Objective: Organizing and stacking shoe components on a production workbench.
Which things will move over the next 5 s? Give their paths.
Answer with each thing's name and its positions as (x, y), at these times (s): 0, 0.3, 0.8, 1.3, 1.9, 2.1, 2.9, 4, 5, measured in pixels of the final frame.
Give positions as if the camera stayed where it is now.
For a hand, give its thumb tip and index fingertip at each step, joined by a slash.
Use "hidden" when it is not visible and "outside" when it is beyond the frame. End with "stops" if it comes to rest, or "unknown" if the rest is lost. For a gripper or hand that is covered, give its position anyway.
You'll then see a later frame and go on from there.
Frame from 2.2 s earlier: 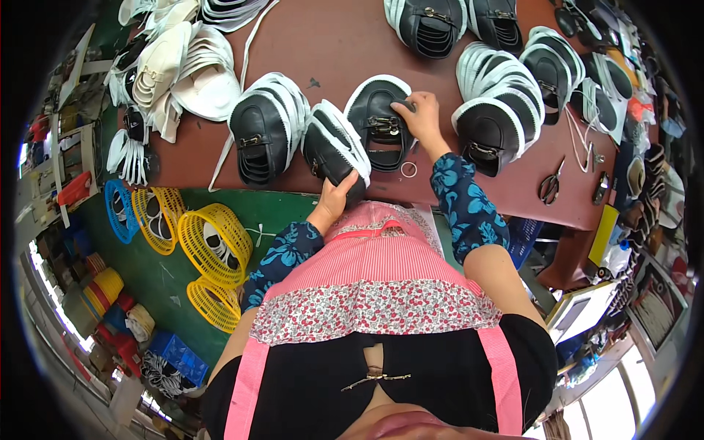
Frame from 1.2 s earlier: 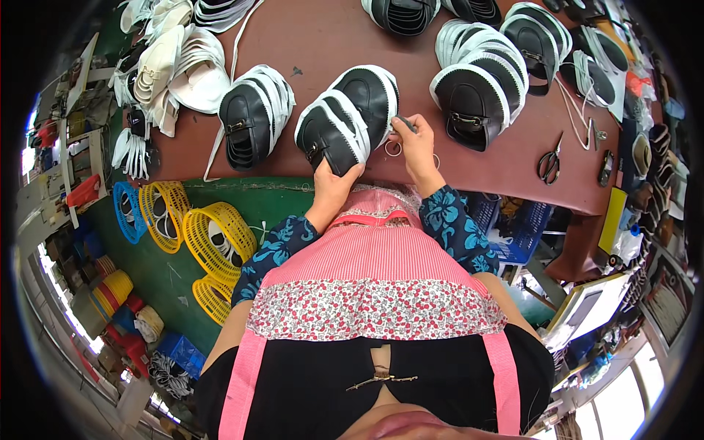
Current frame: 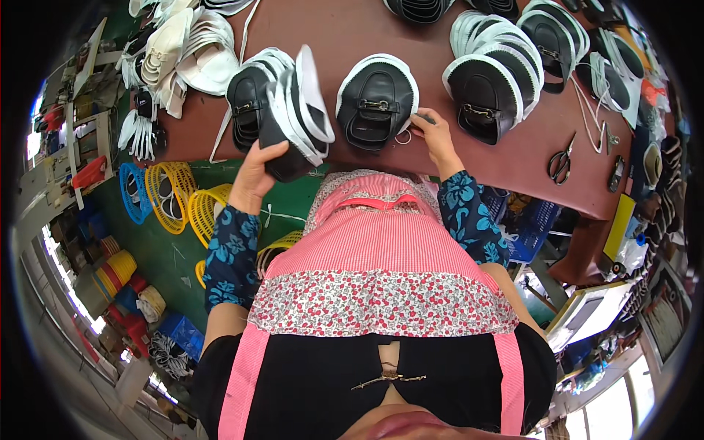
stack of black shoe uppers with white trim: (295, 119) (329, 132) (324, 119) (334, 34) (281, 22) stops
black shoe upper with buckle: (376, 102) (383, 88) (383, 88) hidden hidden hidden hidden hidden hidden
stack of black shoe uppers with white trim: (418, 9) (418, 9) (418, 9) (418, 9) (418, 9) outside (391, 37) (376, 102) (379, 115)
small dark gray hand tool: (427, 118) (398, 126) (434, 141) (437, 143) (434, 141) (443, 136) (443, 139) hidden (424, 131)
left hand: (282, 142)/(291, 122) (345, 176)/(333, 151) (352, 169)/(339, 143) (353, 85)/(340, 80) (382, 34)/(383, 20) (422, 19)/outside (378, 77)/(382, 65) (408, 149)/(404, 139) (330, 164)/(338, 161)
right hand: (413, 117)/(413, 111) (381, 127)/(380, 120) (432, 132)/(429, 127) (436, 131)/(432, 129) (435, 131)/(432, 130) (433, 130)/(430, 129) (431, 132)/(430, 131) (347, 139)/(347, 126) (410, 126)/(411, 124)

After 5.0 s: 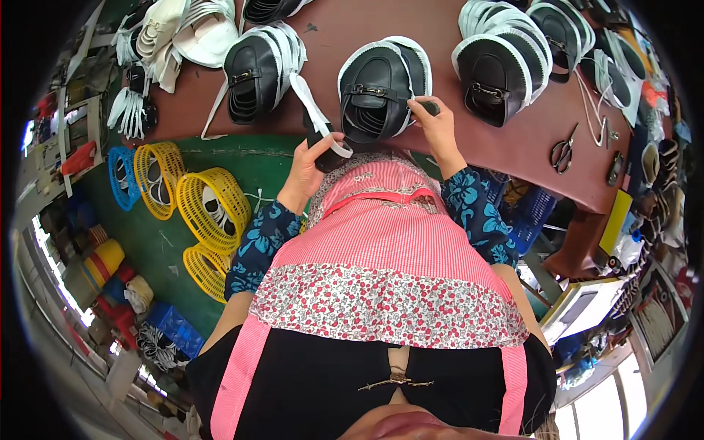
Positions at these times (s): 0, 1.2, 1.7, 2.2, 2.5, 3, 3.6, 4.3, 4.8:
stack of black shoe uppers with white trim: (382, 88) (339, 105) (328, 101) (334, 92) (321, 96) (328, 101) (371, 94) (325, 86) (326, 73)
black shoe upper with buckle: hidden hidden hidden hidden hidden (383, 84) (416, 88) (401, 94) (400, 94)
small dark gray hand tool: (429, 107) (396, 121) (437, 104) (414, 112) (433, 104) (430, 100) (434, 105) (446, 119) (443, 121)
left hand: (329, 136)/(337, 134) (356, 150)/(348, 138) (346, 145)/(337, 127) (347, 132)/(338, 115) (323, 130)/(324, 120) (344, 150)/(329, 125) (372, 146)/(370, 125) (289, 101)/(305, 92) (350, 112)/(338, 92)
right hand: (414, 101)/(415, 100) (387, 111)/(387, 108) (425, 98)/(428, 99) (401, 102)/(398, 102) (423, 95)/(420, 95) (417, 96)/(419, 95) (419, 99)/(420, 97) (432, 109)/(429, 109) (429, 116)/(430, 118)

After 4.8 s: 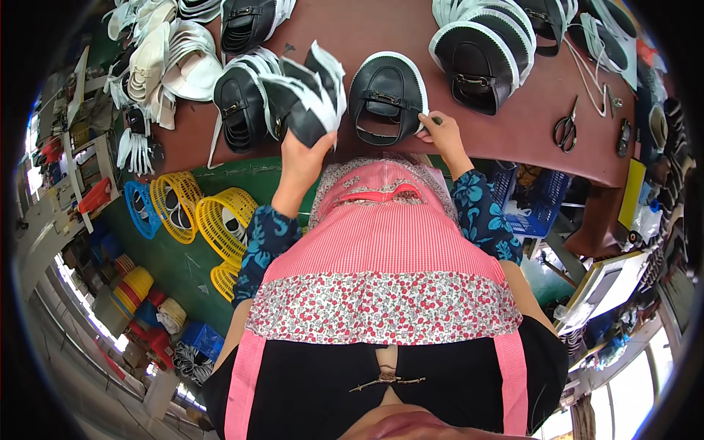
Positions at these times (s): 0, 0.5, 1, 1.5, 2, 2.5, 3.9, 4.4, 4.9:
stack of black shoe uppers with white trim: (305, 97) (321, 58) (321, 58) (318, 57) (316, 58) (318, 58) (390, 87) (329, 88) (329, 88)
stack of black shoe uppers with white trim: (242, 101) (242, 101) (242, 101) (242, 101) (242, 101) (242, 101) (242, 101) (242, 101) (189, 48)
small dark gray hand tool: (436, 120) (395, 60) (394, 59) (420, 102) (435, 116) (424, 110) (446, 134) (451, 117) (449, 112)
left hand: (333, 132)/(320, 113) (360, 89)/(342, 82) (359, 88)/(344, 86) (358, 88)/(340, 84) (358, 88)/(340, 82) (360, 87)/(340, 81) (396, 138)/(390, 115) (275, 135)/(254, 124) (249, 80)/(235, 65)
right hand: (421, 116)/(423, 118) (379, 67)/(392, 60) (382, 59)/(398, 60) (410, 101)/(425, 105) (419, 112)/(433, 118) (417, 111)/(429, 113) (428, 134)/(438, 133) (436, 112)/(441, 119) (436, 108)/(441, 115)

